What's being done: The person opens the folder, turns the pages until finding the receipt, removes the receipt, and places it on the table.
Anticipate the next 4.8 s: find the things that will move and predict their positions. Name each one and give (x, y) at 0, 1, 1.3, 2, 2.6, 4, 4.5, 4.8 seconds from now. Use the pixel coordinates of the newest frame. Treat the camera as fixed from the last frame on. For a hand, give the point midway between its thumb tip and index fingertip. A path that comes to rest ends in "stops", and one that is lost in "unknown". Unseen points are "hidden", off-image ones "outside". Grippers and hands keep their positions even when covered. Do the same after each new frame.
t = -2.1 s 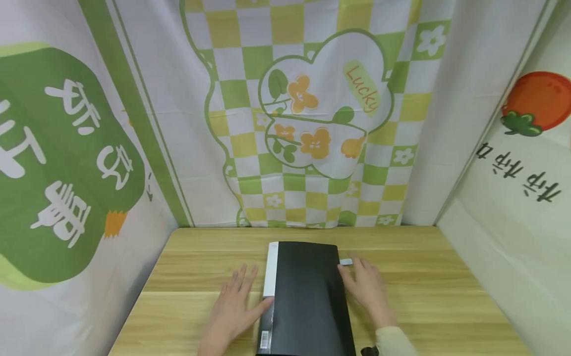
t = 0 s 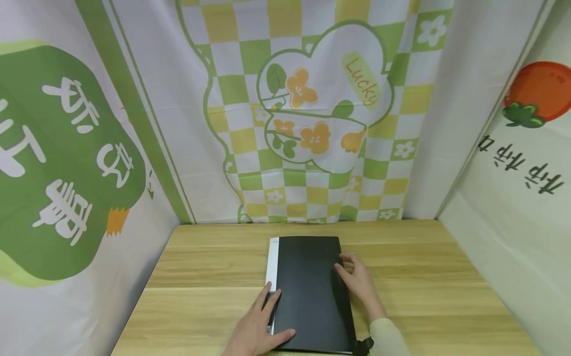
black folder: (308, 293) (309, 288) (304, 283) (288, 281) (269, 286) (257, 290) stops
left hand: (291, 306) (298, 296) (301, 289) (299, 276) (284, 262) (241, 255) (218, 260) (211, 263)
right hand: (342, 258) (339, 250) (338, 245) (307, 257) (280, 279) (328, 254) (333, 248) (334, 246)

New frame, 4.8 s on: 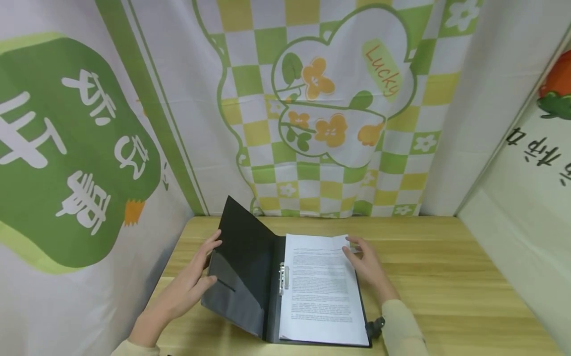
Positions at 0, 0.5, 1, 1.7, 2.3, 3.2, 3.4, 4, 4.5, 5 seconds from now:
left hand: (224, 256) (211, 260) (207, 267) (215, 284) (217, 288) (218, 289) (222, 291) (249, 296) (260, 294) (261, 295)
right hand: (348, 242) (349, 241) (347, 240) (343, 239) (342, 240) (345, 231) (347, 228) (345, 224) (347, 225) (348, 234)

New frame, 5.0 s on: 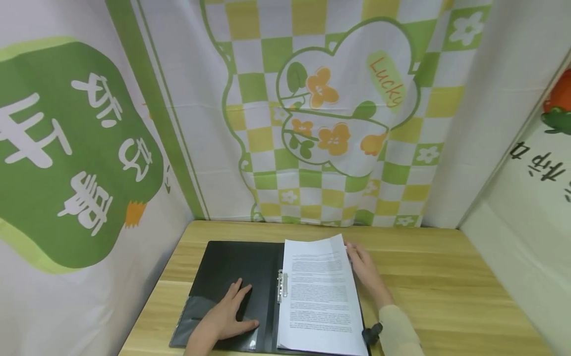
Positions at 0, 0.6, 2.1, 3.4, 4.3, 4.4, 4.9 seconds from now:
printed white page: (319, 293) (319, 292) (313, 289) (299, 281) (284, 281) (284, 281) (279, 286)
left hand: (259, 302) (258, 308) (309, 280) (306, 280) (294, 270) (293, 272) (284, 285)
right hand: (349, 242) (344, 258) (328, 263) (307, 279) (292, 286) (292, 287) (298, 287)

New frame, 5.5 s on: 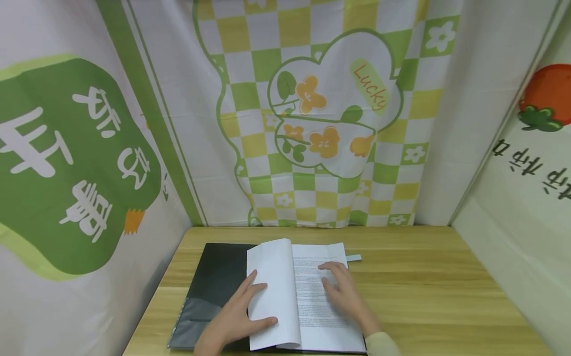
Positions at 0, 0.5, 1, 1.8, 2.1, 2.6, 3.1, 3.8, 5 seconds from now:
black folder: (227, 287) (227, 287) (218, 292) (212, 296) (208, 298) stops
printed white page: (272, 292) (267, 293) (267, 292) (258, 290) (255, 292) stops
printed white page: (324, 295) (324, 295) (324, 295) (316, 277) stops
left hand: (276, 298) (269, 296) (271, 293) (295, 283) (292, 283) stops
right hand: (324, 272) (335, 263) (344, 249) (338, 238) (337, 237) stops

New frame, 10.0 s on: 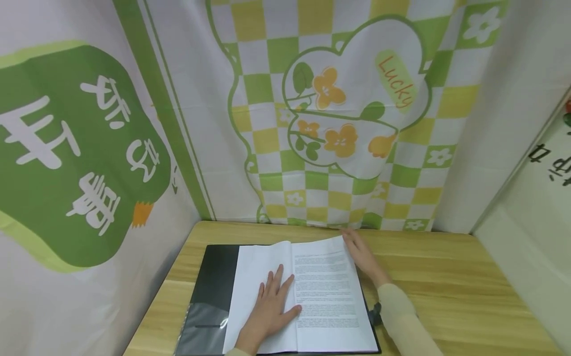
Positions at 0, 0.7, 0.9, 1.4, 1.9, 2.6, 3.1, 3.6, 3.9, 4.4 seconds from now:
printed white page: (329, 292) (329, 289) (328, 288) (327, 288) (322, 287) (306, 282) (298, 283) (291, 287) (285, 289) (281, 290)
left hand: (300, 288) (304, 290) (311, 284) (327, 271) (324, 271) (312, 268) (301, 269) (291, 284) (284, 287) (286, 292)
right hand: (346, 231) (347, 240) (345, 245) (337, 259) (329, 266) (314, 276) (308, 279) (307, 287) (302, 292) (298, 296)

